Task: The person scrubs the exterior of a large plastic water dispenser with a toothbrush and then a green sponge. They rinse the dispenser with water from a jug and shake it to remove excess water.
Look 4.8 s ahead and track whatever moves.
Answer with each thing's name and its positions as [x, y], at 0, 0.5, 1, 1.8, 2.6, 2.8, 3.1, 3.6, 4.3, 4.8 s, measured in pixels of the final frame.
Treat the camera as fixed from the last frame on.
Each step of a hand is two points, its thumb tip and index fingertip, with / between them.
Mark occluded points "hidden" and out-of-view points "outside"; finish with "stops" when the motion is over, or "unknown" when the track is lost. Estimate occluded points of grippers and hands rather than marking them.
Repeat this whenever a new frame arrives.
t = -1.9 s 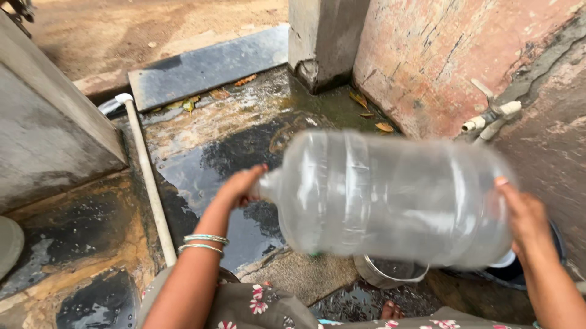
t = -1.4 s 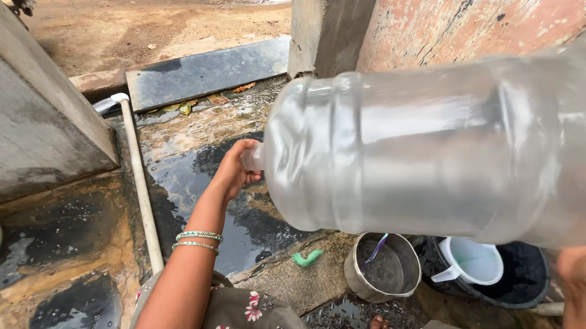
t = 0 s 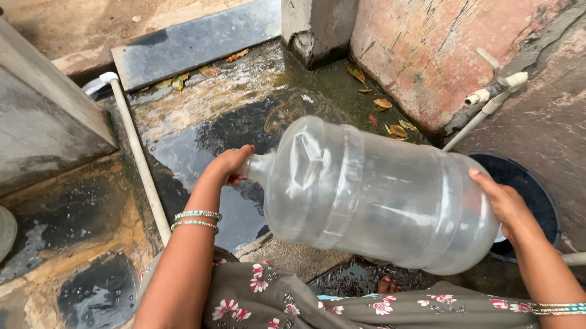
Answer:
large clear plastic water dispenser bottle: [375, 195] [408, 98] [369, 184] [370, 184] [381, 176] [372, 190] [368, 192] [372, 195] stops
left hand: [255, 145]/[248, 165] [222, 98]/[227, 96] [239, 132]/[236, 148] [241, 141]/[240, 158] [253, 141]/[249, 153] [251, 152]/[249, 166] [249, 154]/[244, 165] [252, 156]/[238, 174] [255, 161]/[238, 168] [257, 162]/[242, 167]
right hand: [478, 175]/[473, 188] [541, 178]/[538, 160] [482, 169]/[474, 178] [482, 170]/[478, 180] [494, 167]/[489, 180] [478, 180]/[478, 194] [469, 183]/[477, 195] [467, 184]/[485, 194] [467, 179]/[484, 186] [466, 176]/[481, 184]

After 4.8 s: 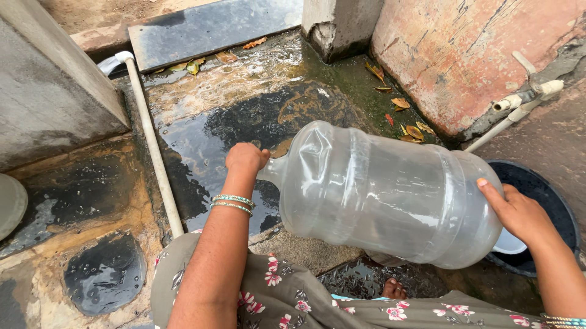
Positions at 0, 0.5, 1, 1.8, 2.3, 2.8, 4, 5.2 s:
large clear plastic water dispenser bottle: [385, 195] [382, 193] [379, 194] [378, 195] [379, 191] [386, 181] [434, 111] [392, 170]
left hand: [268, 153]/[252, 157] [267, 154]/[250, 158] [264, 155]/[249, 159] [262, 157]/[247, 160] [266, 153]/[254, 168] [265, 148]/[262, 164] [244, 85]/[243, 83] [253, 125]/[255, 136]
right hand: [483, 184]/[496, 193] [480, 183]/[494, 192] [477, 182]/[488, 190] [476, 180]/[486, 189] [474, 174]/[466, 189] [495, 162]/[491, 175] [551, 181]/[542, 164] [526, 173]/[500, 173]

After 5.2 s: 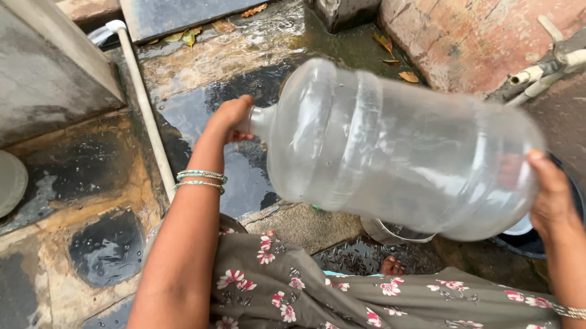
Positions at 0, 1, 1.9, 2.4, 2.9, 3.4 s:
large clear plastic water dispenser bottle: [396, 149] [418, 150] [402, 140] [398, 151] [403, 140] [384, 153]
left hand: [252, 100]/[254, 113] [264, 93]/[265, 105] [257, 78]/[255, 85] [258, 101]/[256, 111] [250, 111]/[249, 120] [257, 103]/[247, 111]
right hand: [538, 152]/[509, 152] [569, 162]/[538, 163] [548, 161]/[530, 160] [540, 158]/[523, 169] [543, 166]/[530, 162] [516, 160]/[507, 171]

